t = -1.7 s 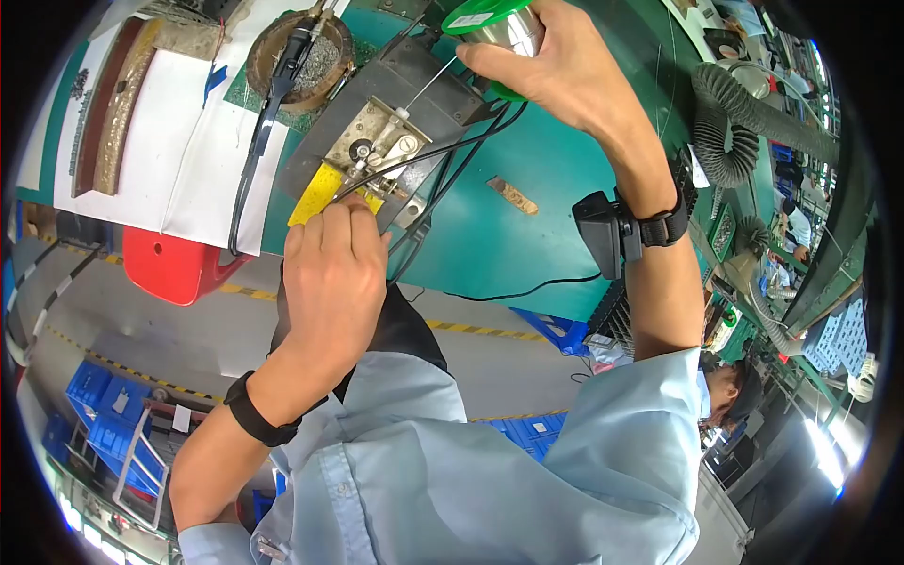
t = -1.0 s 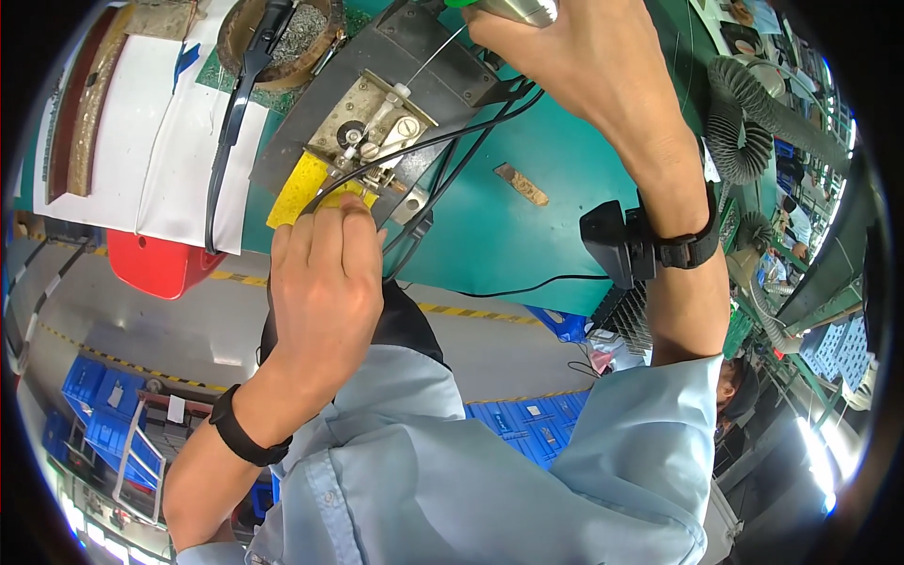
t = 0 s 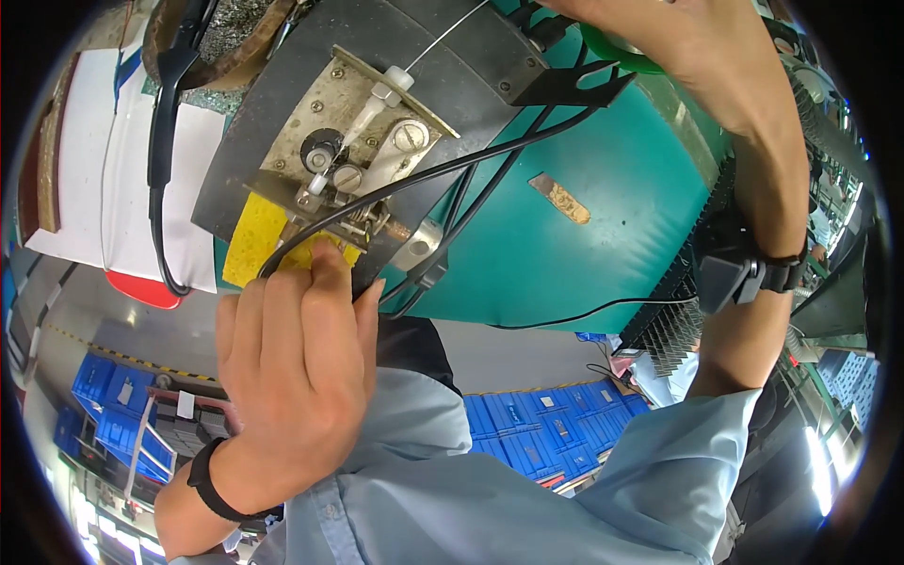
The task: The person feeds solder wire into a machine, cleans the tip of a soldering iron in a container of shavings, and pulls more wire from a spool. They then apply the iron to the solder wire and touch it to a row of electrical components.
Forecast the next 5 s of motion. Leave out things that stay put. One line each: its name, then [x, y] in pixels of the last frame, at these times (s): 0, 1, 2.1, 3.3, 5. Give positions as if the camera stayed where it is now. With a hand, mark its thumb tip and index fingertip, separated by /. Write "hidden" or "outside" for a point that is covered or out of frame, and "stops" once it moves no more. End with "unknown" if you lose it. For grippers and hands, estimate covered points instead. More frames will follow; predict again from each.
green spool of solder wire: [621, 42] [757, 56] [712, 193] [652, 199] [652, 199]
black soldering iron: [172, 73] [172, 73] [172, 73] [172, 73] [142, 208]
left hand: [363, 287]/[330, 249] [366, 291]/[337, 254] [365, 292]/[336, 251] [314, 369]/[265, 286] [115, 292]/[166, 263]
right hand: outside [710, 31]/[719, 19] [675, 171]/[679, 151] [646, 260]/[687, 257] [568, 230]/[586, 204]

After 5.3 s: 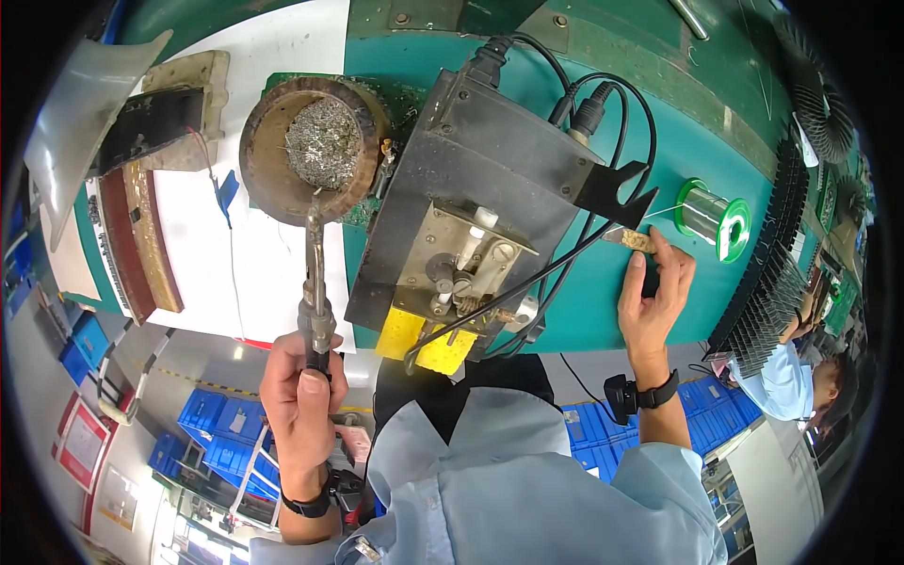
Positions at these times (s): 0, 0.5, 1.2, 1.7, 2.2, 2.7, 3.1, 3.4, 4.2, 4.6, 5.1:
green spool of solder wire: [712, 220] [712, 220] [712, 220] [712, 220] [712, 220] [712, 220] [710, 247] [715, 255] [695, 210] [682, 187] [682, 187]
black soldering iron: [316, 322] [307, 323] [280, 290] [242, 179] [260, 151] [299, 193] stops
left hand: [307, 374]/[327, 342] [300, 377]/[322, 342] [272, 345]/[292, 306] [270, 228]/[251, 200] [249, 195]/[206, 170] [616, 340]/[627, 291] [638, 276]/[639, 241] [636, 296]/[619, 283] [822, 280]/[832, 249] [741, 516]/[792, 438] [368, 541]/[352, 489]
right hand: [642, 256]/[654, 230] [640, 256]/[653, 229] [637, 254]/[648, 227] [637, 252]/[649, 229] [630, 253]/[645, 231] [699, 228]/[747, 218] [685, 256]/[725, 211] [685, 271]/[735, 209] [747, 212]/[743, 170] [773, 384]/[777, 360] [815, 308]/[817, 285]

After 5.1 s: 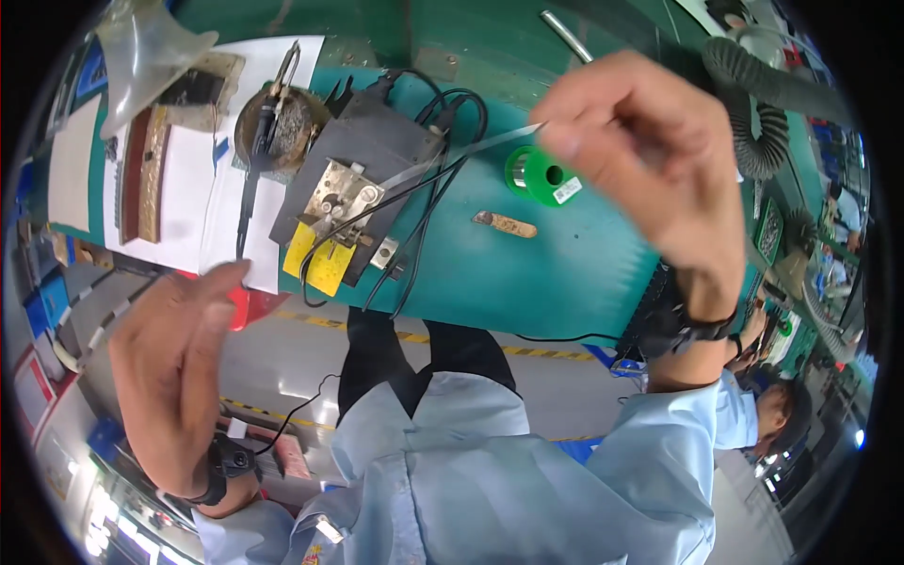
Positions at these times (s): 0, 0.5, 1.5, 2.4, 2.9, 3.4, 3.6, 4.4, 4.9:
left hand: [220, 305]/[229, 277] [290, 320]/[295, 317] [291, 311]/[284, 303] [372, 294]/[330, 263] [370, 297]/[338, 266] [370, 297]/[338, 266] [369, 298]/[338, 267] [368, 297]/[338, 266] [360, 294]/[333, 260]
right hand: [550, 159]/[537, 139] [473, 60]/[474, 56] [438, 80]/[438, 82] [437, 97]/[419, 101] [416, 116]/[403, 122] [385, 113]/[390, 121] [374, 136]/[383, 141] [386, 142]/[385, 135] [562, 132]/[555, 123]

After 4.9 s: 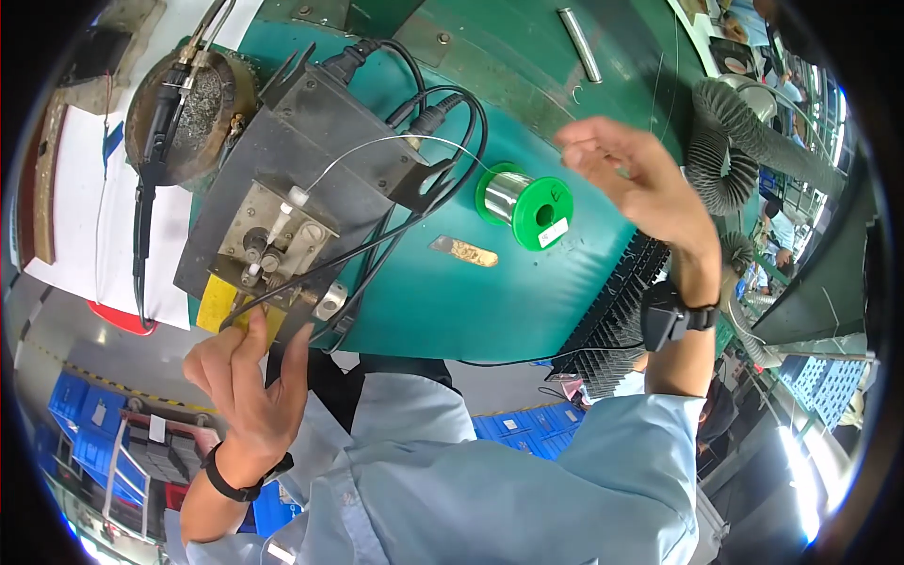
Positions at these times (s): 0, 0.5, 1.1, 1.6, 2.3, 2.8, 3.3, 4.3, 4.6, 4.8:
right hand: [564, 164]/[553, 147] [514, 167]/[514, 171] [551, 255]/[555, 245] [626, 96]/[638, 59] [588, 246]/[574, 245] [703, 128]/[679, 113] [779, 481]/[772, 455] [404, 113]/[407, 102] [368, 148]/[367, 144] [341, 165]/[335, 157]

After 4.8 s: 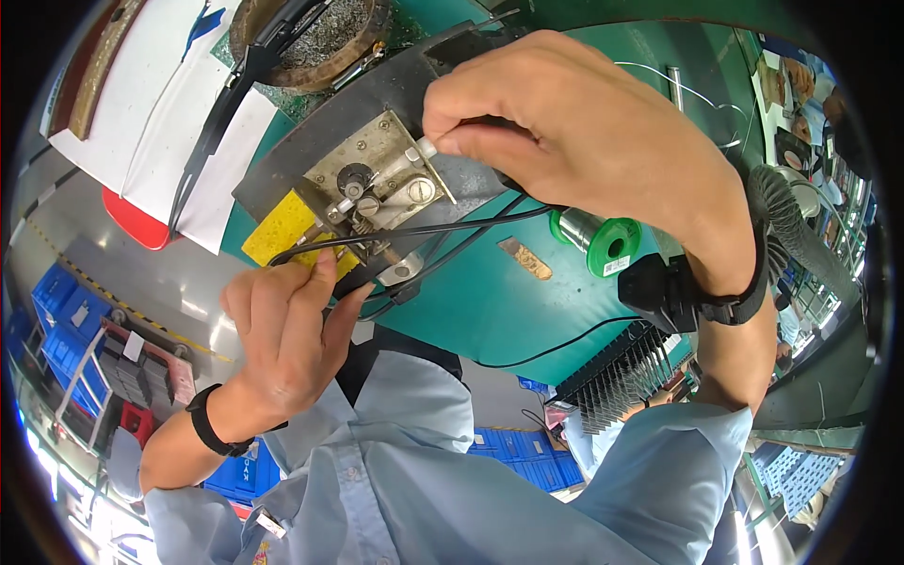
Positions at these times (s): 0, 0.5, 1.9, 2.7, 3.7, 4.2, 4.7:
right hand: [475, 130]/[471, 120] [534, 116]/[542, 104] [489, 131]/[504, 130] [488, 134]/[496, 118] [523, 120]/[534, 121] [507, 114]/[507, 111] [505, 130]/[511, 109]

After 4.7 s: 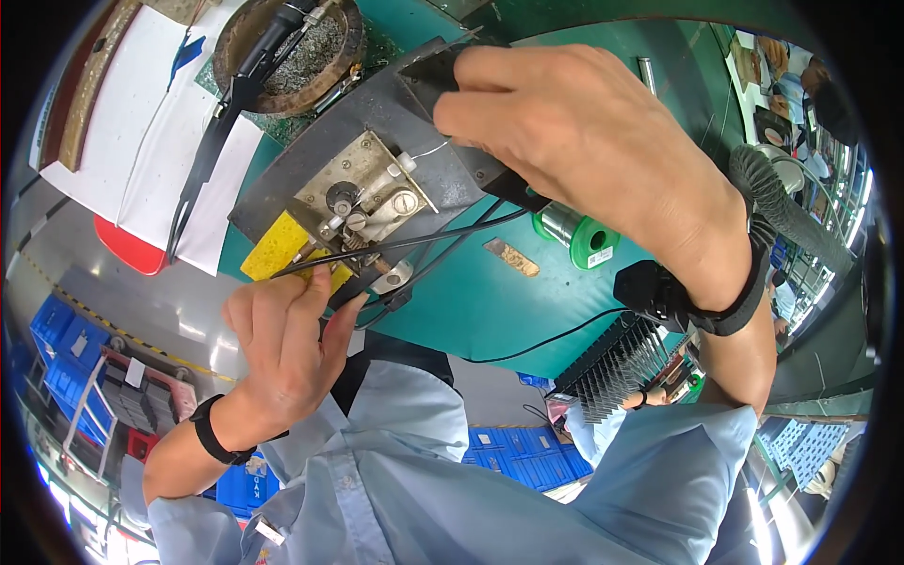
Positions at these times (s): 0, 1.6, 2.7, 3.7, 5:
green spool of solder wire: [578, 234] [578, 234] [578, 234] [578, 234] [680, 229]
black soldering iron: [243, 88] [243, 88] [243, 88] [243, 88] [165, 78]
left hand: [343, 304]/[327, 272] [342, 303]/[325, 271] [337, 305]/[323, 271] [272, 298]/[219, 242] [137, 130]/[181, 138]
right hand: [479, 139]/[483, 119] [463, 143]/[486, 140] [452, 148]/[463, 163] [585, 265]/[622, 231] [647, 222]/[669, 196]

